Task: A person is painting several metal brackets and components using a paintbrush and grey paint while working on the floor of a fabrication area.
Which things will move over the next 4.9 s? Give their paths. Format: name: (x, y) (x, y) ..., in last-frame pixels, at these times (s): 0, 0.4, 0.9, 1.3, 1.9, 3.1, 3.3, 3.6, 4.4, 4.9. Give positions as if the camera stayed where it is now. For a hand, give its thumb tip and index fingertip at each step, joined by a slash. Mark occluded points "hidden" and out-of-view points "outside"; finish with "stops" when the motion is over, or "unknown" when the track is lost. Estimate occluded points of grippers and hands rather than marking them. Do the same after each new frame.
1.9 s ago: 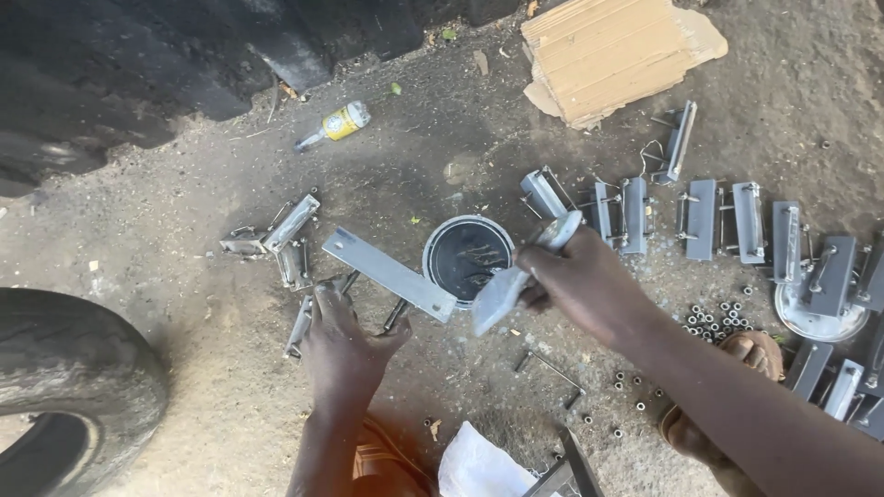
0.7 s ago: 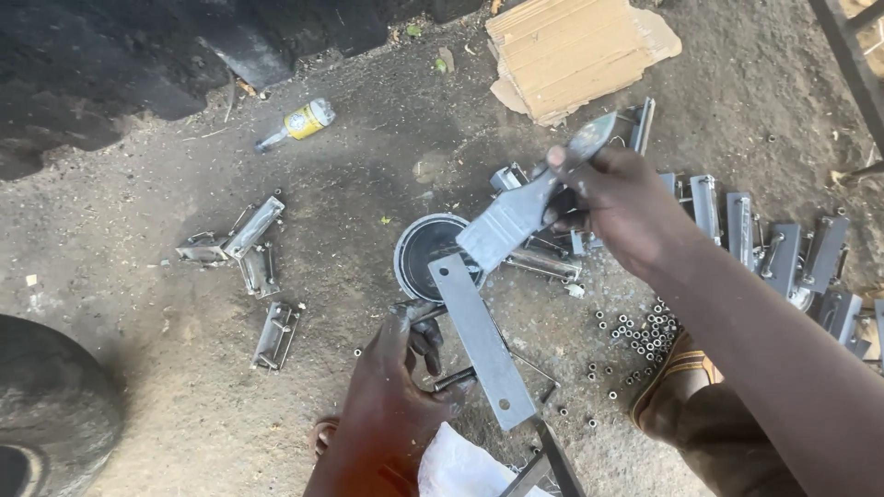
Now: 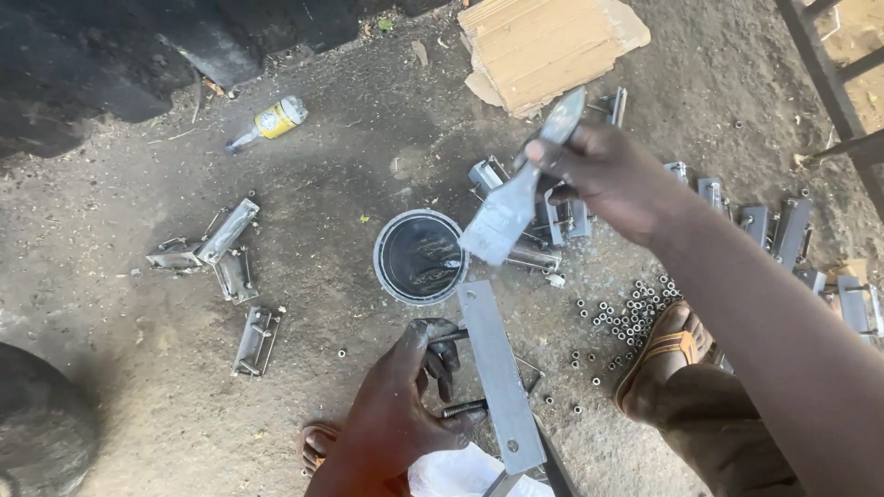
grey-stained paintbrush: (522, 186) (506, 212) (499, 268) (500, 303) (499, 364) (542, 225) (544, 223) (530, 226) (496, 326) (503, 342)
grey angle bracket with bolt: (500, 376) (495, 374) (461, 342) (457, 344) (394, 304) (360, 299) (362, 301) (366, 300) (384, 298) (427, 323)
long square U-bolt: (530, 367) (530, 367) (530, 367) (530, 367) (530, 367) (530, 367) (530, 367) (530, 367) (530, 367) (528, 335)
left hand: (477, 432)/(431, 329) (472, 429)/(438, 340) (444, 397)/(415, 314) (442, 405)/(410, 317) (391, 350)/(336, 295) (338, 328)/(393, 341) (340, 324)/(385, 350) (349, 322)/(389, 347) (360, 327)/(418, 346) (438, 357)/(401, 351)
right hand: (527, 154)/(524, 186) (513, 171)/(517, 193) (503, 230)/(500, 250) (491, 245)/(491, 266) (523, 359)/(500, 370) (517, 208)/(529, 226) (516, 210)/(533, 241) (510, 208)/(505, 238) (504, 330)/(510, 331) (513, 340)/(511, 338)

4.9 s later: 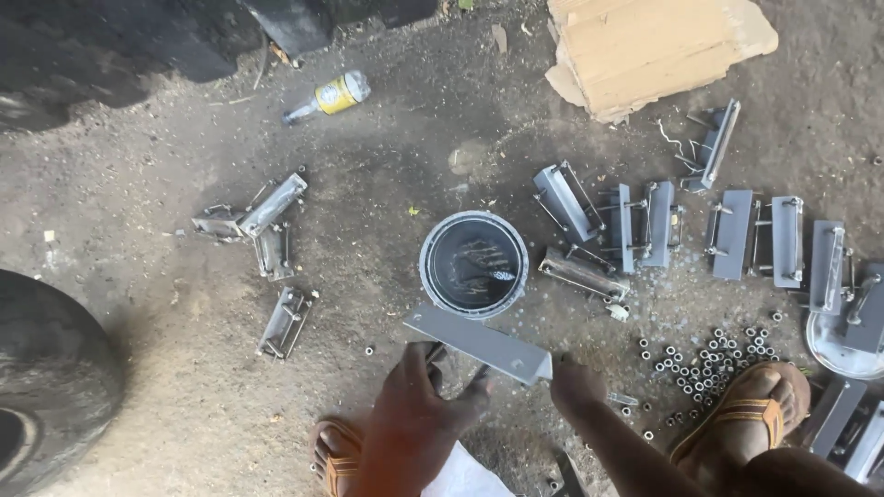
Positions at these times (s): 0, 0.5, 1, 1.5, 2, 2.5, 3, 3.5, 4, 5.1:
grey-stained paintbrush: (547, 367) (599, 268) (656, 369) (631, 367) (623, 371) (578, 325) (562, 338) (694, 407) (689, 274) (640, 489)
grey angle bracket with bolt: (478, 344) (497, 358) (509, 362) (509, 362) (510, 359) (516, 383) (519, 365) (636, 359) (709, 266) (682, 308)
long square U-bolt: (592, 379) (618, 341) (578, 385) (550, 388) (540, 384) (516, 389) (518, 369) (631, 353) hidden (683, 308)
steel angle bracket with holes: (583, 273) (583, 273) (583, 273) (583, 273) (583, 273) (583, 273) (583, 273) (583, 273) (583, 273) (550, 496)
left hand: (487, 389)/(443, 372) (502, 418)/(448, 336) (501, 433)/(463, 349) (492, 427)/(457, 341) (494, 424)/(455, 342) (507, 439)/(469, 355) (517, 431)/(467, 330) (508, 415)/(471, 357) (509, 409)/(471, 356) (496, 391)/(473, 398)
right hand: (560, 367)/(557, 364) (580, 276)/(600, 235) (581, 347)/(582, 349) (564, 361)/(561, 346) (554, 359)/(550, 350) (536, 350)/(539, 329) (516, 384)/(523, 295) (626, 353)/(640, 370) (679, 273)/(696, 274) (562, 456)/(569, 420)

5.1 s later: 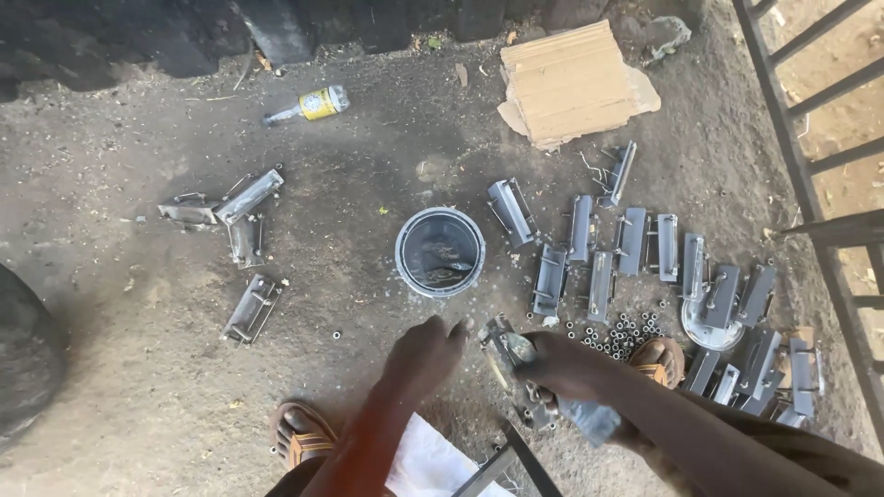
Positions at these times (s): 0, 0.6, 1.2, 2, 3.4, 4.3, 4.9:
grey-stained paintbrush: (569, 398) (507, 387) (475, 383) (435, 346) (424, 360) (496, 333) (513, 282)
steel angle bracket with holes: (517, 370) (451, 305) (382, 350) (346, 340) (322, 335) (369, 319) (353, 311)
short square U-bolt: hidden (468, 335) (456, 326) (411, 336) (386, 330) stops
long square U-bolt: (514, 366) (417, 349) (388, 331) (375, 326) (418, 328) (408, 380) (408, 380)
left hand: (468, 334)/(448, 346) (450, 298)/(431, 308) (389, 301)/(376, 317) (339, 307)/(351, 294) (319, 310)/(331, 315) (339, 318)/(353, 316) (356, 321)/(368, 328)
right hand: (517, 377)/(519, 360) (459, 358)/(462, 376) (441, 335)/(440, 343) (418, 370)/(414, 361) (420, 383)/(412, 373) (454, 308)/(463, 319) (488, 246)/(498, 273)

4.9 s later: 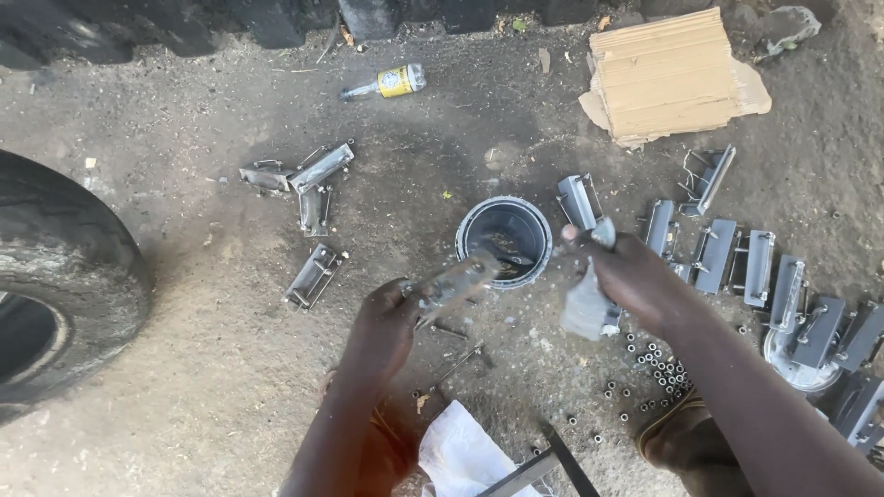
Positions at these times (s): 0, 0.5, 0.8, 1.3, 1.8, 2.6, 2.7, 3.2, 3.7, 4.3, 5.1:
grey-stained paintbrush: (594, 280) (521, 246) (495, 237) (507, 227) (499, 251) (568, 208) (580, 202) (547, 214) (593, 189) (593, 183) (642, 160)
steel angle bracket with holes: (453, 286) (396, 241) (396, 233) (407, 246) (418, 245) (475, 237) (483, 232) (476, 241) (478, 233) (465, 230) (470, 223)
left hand: (426, 299)/(435, 308) (386, 276)/(377, 276) (382, 269)/(390, 280) (390, 273)/(394, 296) (399, 277)/(410, 293) (439, 266)/(442, 258) (445, 265)/(451, 260) (442, 262)/(456, 251) (424, 253)/(439, 271) (414, 259)/(426, 243) (415, 252)/(405, 236)
right hand: (573, 239)/(576, 269) (529, 265)/(522, 245) (497, 245)/(487, 227) (508, 229)/(504, 223) (501, 259)/(509, 270) (633, 184)/(592, 213) (639, 185)/(599, 205) (590, 193)/(567, 208) (610, 168)/(596, 182) (608, 169)/(589, 189) (649, 143)/(630, 174)

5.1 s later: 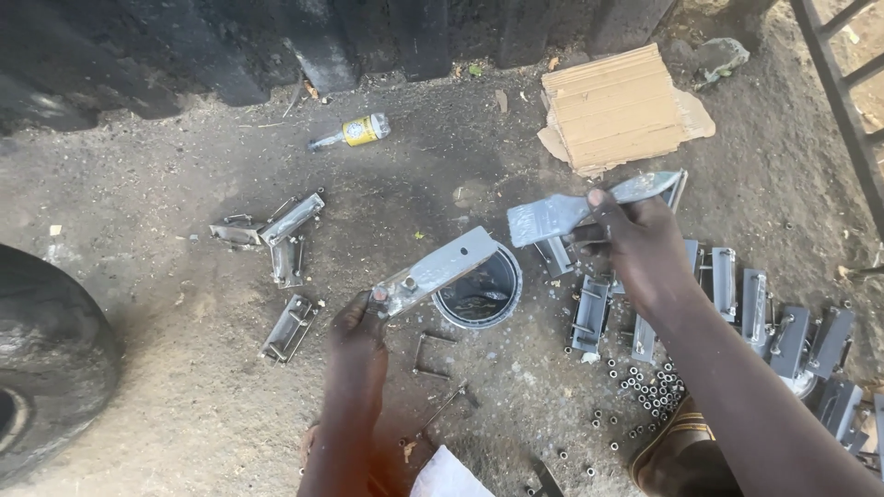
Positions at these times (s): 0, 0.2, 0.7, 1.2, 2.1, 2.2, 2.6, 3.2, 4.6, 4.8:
grey-stained paintbrush: (587, 207) (514, 239) (488, 265) (516, 242) (513, 264) (506, 277) (577, 195) (587, 194) (482, 318) (504, 266)
steel angle bracket with holes: (435, 272) (436, 282) (438, 289) (439, 289) (448, 280) (449, 277) (449, 271) (451, 271) (400, 250) (426, 251)
left hand: (382, 307)/(373, 289) (397, 311)/(416, 308) (398, 313)/(421, 314) (400, 312)/(423, 321) (396, 317)/(407, 309) (395, 323)/(411, 313) (402, 319)/(421, 307) (408, 310)/(424, 300) (377, 317)/(380, 300) (389, 313)/(404, 289)
right hand: (591, 191)/(578, 221) (533, 223)/(525, 226) (505, 251)/(503, 256) (533, 225)/(528, 240) (537, 253)/(520, 239) (529, 270)/(517, 256) (558, 225)/(552, 213) (594, 197)/(577, 199) (495, 332)/(473, 319) (526, 294)/(508, 278)

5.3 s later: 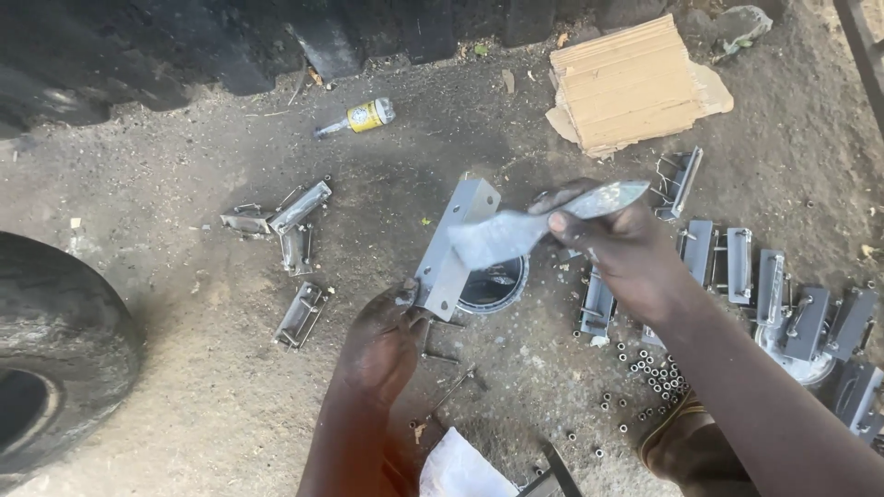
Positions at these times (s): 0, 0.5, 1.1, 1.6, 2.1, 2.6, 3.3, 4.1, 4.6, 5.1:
grey-stained paintbrush: (541, 225) (618, 168) (629, 173) (529, 237) (486, 301) (481, 312) (543, 237) (473, 267) (480, 248) (527, 239)
steel angle bracket with holes: (454, 248) (463, 246) (475, 267) (456, 305) (459, 295) (446, 300) (420, 257) (390, 245) (379, 258) (412, 268)
left hand: (411, 290)/(423, 283) (425, 283)/(435, 291) (423, 294)/(434, 294) (415, 328)/(429, 321) (454, 319)/(462, 315) (455, 310)/(467, 339) (387, 308)/(395, 317) (373, 292)/(392, 306) (369, 301)/(388, 315) (397, 297)/(411, 300)
right hand: (554, 224)/(550, 205) (632, 163)/(627, 164) (629, 164)/(631, 160) (520, 254)/(522, 253) (480, 319)/(472, 295) (464, 318)/(488, 332) (555, 209)/(538, 235) (488, 270)/(460, 258) (484, 255)/(476, 241) (544, 238)/(532, 230)

